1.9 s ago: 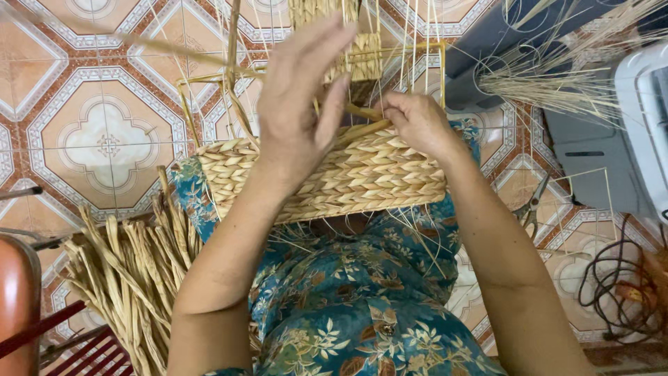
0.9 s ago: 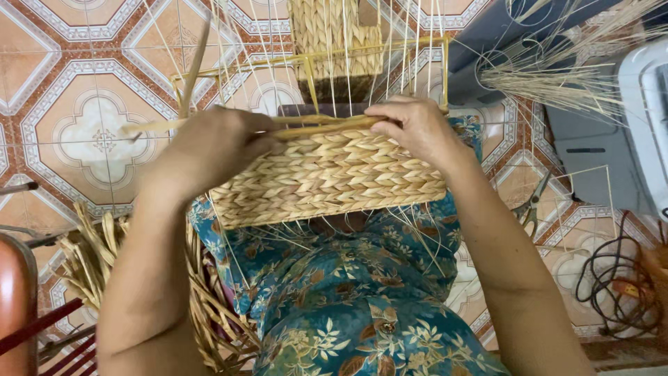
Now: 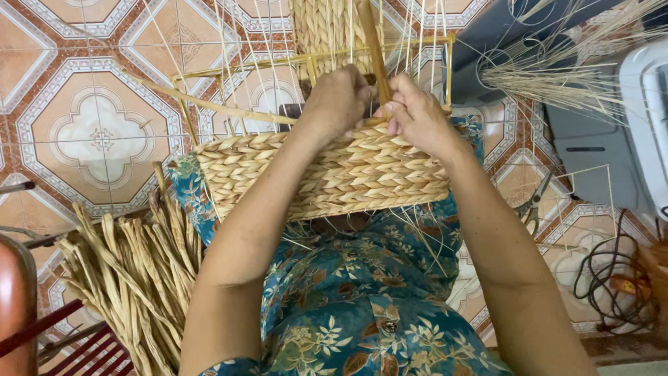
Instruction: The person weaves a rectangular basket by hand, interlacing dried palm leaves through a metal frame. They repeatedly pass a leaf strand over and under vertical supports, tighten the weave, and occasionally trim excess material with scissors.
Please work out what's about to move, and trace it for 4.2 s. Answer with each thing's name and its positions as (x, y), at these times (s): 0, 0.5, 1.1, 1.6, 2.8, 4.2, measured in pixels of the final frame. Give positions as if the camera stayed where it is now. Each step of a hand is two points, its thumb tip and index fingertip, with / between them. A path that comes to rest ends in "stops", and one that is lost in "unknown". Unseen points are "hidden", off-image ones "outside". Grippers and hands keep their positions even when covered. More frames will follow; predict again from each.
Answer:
dried leaf strand: (371, 42) (307, 27) (237, 64) (178, 93) (201, 140) (248, 138)
dried leaf strand: (235, 112) (223, 115) (217, 124) (217, 131) (158, 77) (224, 196)
left hand: (367, 94)/(364, 88) (348, 52)/(361, 71) (326, 117)/(320, 106) (325, 129)/(317, 116) (340, 113)/(319, 99) (341, 149)/(329, 109)
right hand: (390, 100)/(389, 97) (383, 100)/(377, 91) (369, 98)/(370, 94) (369, 108)/(373, 101) (356, 109)/(359, 110) (363, 85)/(364, 80)

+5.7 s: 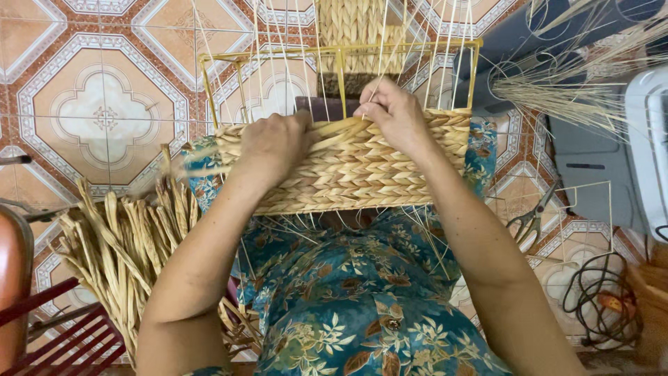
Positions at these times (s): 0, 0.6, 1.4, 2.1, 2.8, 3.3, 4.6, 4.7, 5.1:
partly woven basket on metal frame: (340, 146) (341, 146) (345, 146) (348, 142) (352, 144) stops
dried leaf strand: (318, 136) (329, 112) (333, 19) (325, 83) (289, 113) (208, 154) (347, 71) (295, 79) (298, 119)
dried leaf strand: (224, 167) (209, 161) (245, 163) (298, 169) (298, 169) (298, 169) (298, 169) (298, 169) (228, 175)
left hand: (317, 133)/(302, 125) (322, 113)/(319, 99) (337, 91)/(331, 70) (283, 98)/(292, 102) (253, 155)/(249, 147) (206, 156)/(218, 153) (348, 96)/(355, 96) (343, 106)/(349, 89) (315, 125)/(307, 108)
right hand: (366, 104)/(364, 99) (345, 118)/(345, 113) (356, 106)/(353, 111) (449, 118)/(444, 112) (483, 137)/(482, 132) (486, 138)/(484, 132) (354, 102)/(348, 94) (341, 111)/(335, 103) (343, 106)/(346, 100)

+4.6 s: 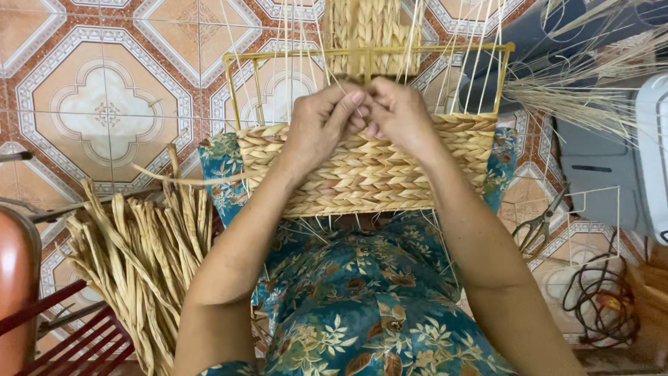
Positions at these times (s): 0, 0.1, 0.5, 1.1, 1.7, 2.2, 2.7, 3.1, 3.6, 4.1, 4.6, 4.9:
dried leaf strand: (360, 73) (307, 80) (309, 120) (231, 63) (269, 41) (226, 112) (192, 126) (225, 116) (206, 105) (186, 157) (237, 72) (293, 19)
dried leaf strand: (224, 180) (224, 180) (238, 177) (214, 159) (222, 202) (304, 122) (285, 109) (317, 80) (221, 143) (219, 136) (192, 105) (188, 109)
left hand: (362, 98)/(368, 98) (357, 110)/(364, 92) (326, 127)/(318, 109) (327, 100)/(317, 101) (317, 75)/(341, 92) (316, 131)/(308, 111) (310, 105)/(297, 100) (320, 76)/(322, 83) (298, 118)/(289, 90) (302, 143)/(304, 113) (300, 111)/(281, 120) (299, 63)/(295, 78)
right hand: (365, 104)/(358, 96) (352, 112)/(346, 104) (353, 108)/(357, 102) (341, 109)/(339, 105) (348, 102)/(336, 99) (339, 97)/(339, 93) (325, 112)/(327, 109) (338, 102)/(337, 94) (330, 113)/(321, 109) (336, 93)/(336, 90) (314, 107)/(315, 103) (323, 101)/(322, 96)

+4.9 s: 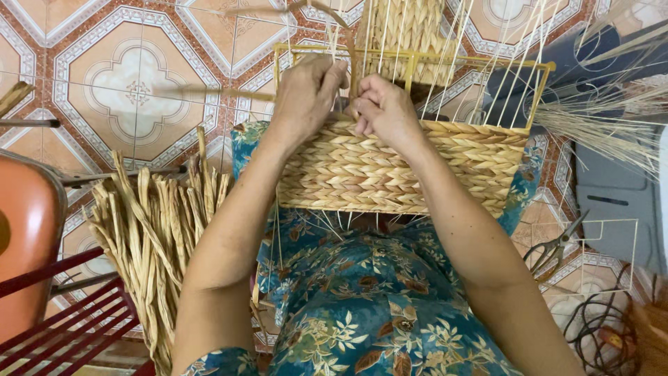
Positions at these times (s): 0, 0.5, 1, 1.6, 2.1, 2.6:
partly woven basket on metal frame: (400, 148) (398, 147) (396, 149) (392, 163) (391, 181) (394, 183)
dried leaf strand: (339, 21) (234, 94) (264, 125) (273, 134) (266, 160) (269, 160)
dried leaf strand: (235, 93) (218, 159) (259, 151) (276, 202) (282, 213) (259, 218)
left hand: (342, 63)/(334, 76) (312, 114)/(303, 107) (237, 131)/(229, 127) (270, 183)/(269, 168) (277, 206)/(276, 190) (283, 204)/(276, 183)
right hand: (356, 103)/(356, 98) (344, 113)/(342, 104) (477, 114)/(476, 104) (510, 175)/(515, 163) (507, 188)/(509, 177) (511, 190)/(513, 178)

